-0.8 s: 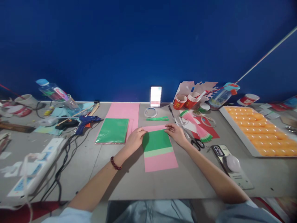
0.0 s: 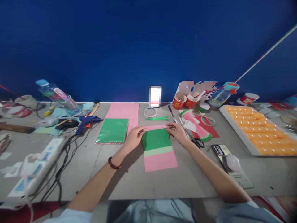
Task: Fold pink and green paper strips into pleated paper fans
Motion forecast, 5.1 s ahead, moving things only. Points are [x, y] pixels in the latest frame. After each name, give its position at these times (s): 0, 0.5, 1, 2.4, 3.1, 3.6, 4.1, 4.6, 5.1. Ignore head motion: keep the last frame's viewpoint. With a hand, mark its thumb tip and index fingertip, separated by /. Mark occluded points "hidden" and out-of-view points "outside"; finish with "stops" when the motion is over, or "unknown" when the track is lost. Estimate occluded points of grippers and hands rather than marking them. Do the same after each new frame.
left hand: [144, 132]/[148, 129] [146, 134]/[145, 128] [144, 132]/[142, 127] [143, 130]/[140, 129] [142, 130]/[140, 129] [144, 130]/[141, 131] stops
right hand: [166, 129]/[166, 126] [169, 128]/[170, 125] [170, 128]/[170, 124] [169, 128]/[169, 131] [170, 128]/[169, 130] [169, 127]/[169, 130] [171, 127]/[171, 130] [171, 126]/[171, 129] [169, 128]/[169, 131]

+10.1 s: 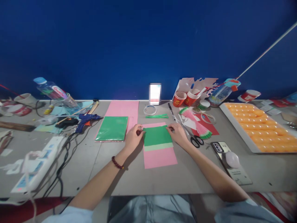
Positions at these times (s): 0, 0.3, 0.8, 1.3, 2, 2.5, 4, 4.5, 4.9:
left hand: [144, 132]/[143, 127] [144, 132]/[143, 128] [143, 132]/[144, 129] [143, 132]/[145, 130] [152, 142]/[153, 142] [158, 150]/[156, 146] [157, 145]/[155, 146] [154, 144]/[158, 145] [155, 149]/[160, 146]
right hand: [168, 128]/[168, 131] [167, 128]/[168, 131] [167, 128]/[168, 131] [167, 128]/[167, 130] [166, 128]/[167, 131] [167, 128]/[166, 128] [168, 143]/[166, 145] [168, 143]/[166, 144] [169, 142]/[167, 142]

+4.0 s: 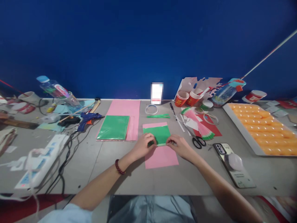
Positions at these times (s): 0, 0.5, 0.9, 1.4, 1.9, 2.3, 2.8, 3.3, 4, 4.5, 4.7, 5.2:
light green paper sheet: [161, 145] [161, 145] [163, 144] [166, 144] [167, 144] [167, 144] [168, 143] [168, 143] [168, 143] [166, 143] [165, 143] [164, 143]
left hand: [158, 145]/[156, 146] [155, 144]/[159, 145] [156, 149]/[161, 146] [158, 150]/[161, 148] [160, 152]/[165, 147] [160, 153]/[165, 148] [161, 156]/[166, 146] [161, 156]/[167, 146] [160, 155]/[166, 145] [161, 155]/[166, 146] [160, 155]/[166, 146] [157, 150]/[161, 148]
right hand: [169, 143]/[167, 145] [170, 143]/[168, 144] [170, 143]/[168, 143] [172, 141]/[169, 141] [172, 140]/[169, 141] [172, 140]/[168, 141] [170, 143]/[170, 140] [176, 142]/[171, 137] [171, 140]/[172, 137] [170, 144]/[165, 146] [172, 147]/[166, 145] [170, 155]/[165, 146]

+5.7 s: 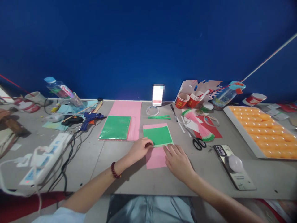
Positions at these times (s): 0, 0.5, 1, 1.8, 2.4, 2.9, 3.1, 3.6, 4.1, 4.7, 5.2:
dark green paper sheet: [157, 136] [157, 136] [157, 136] [157, 136] [157, 136] [157, 136] [157, 136] [157, 136] [155, 139] [153, 132] [153, 132]
left hand: [152, 145]/[154, 147] [150, 145]/[152, 148] [160, 164]/[164, 153] [161, 166]/[158, 151] [165, 169]/[163, 149] [165, 169]/[163, 149] [164, 170]/[163, 149] [165, 170]/[162, 150] [164, 165]/[162, 151] [162, 160]/[161, 148] [170, 170]/[169, 152]
right hand: [167, 156]/[163, 147] [166, 157]/[161, 147] [165, 157]/[161, 147] [166, 157]/[161, 147] [166, 157]/[161, 147] [167, 160]/[160, 149] [168, 159]/[161, 149] [176, 157]/[168, 147] [175, 156]/[168, 149] [174, 158]/[167, 152] [174, 158]/[167, 150]

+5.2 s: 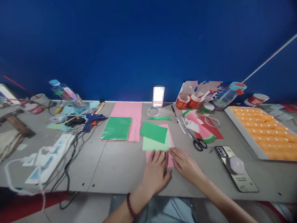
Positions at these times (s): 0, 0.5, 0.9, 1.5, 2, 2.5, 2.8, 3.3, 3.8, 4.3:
left hand: [171, 170]/[170, 153] [170, 168]/[171, 152] [170, 166]/[170, 150] [170, 165]/[170, 151] [169, 165]/[170, 151] [162, 162]/[162, 150] [154, 161]/[158, 150] [155, 153]/[154, 153] [155, 146]/[157, 149] [157, 146]/[158, 143]
right hand: [175, 159]/[167, 151] [177, 159]/[169, 152] [178, 159]/[170, 153] [174, 158]/[169, 152] [175, 158]/[169, 153] [175, 159]/[168, 154] [175, 159]/[168, 153] [166, 154]/[165, 151] [167, 150]/[168, 152] [165, 150]/[167, 152]

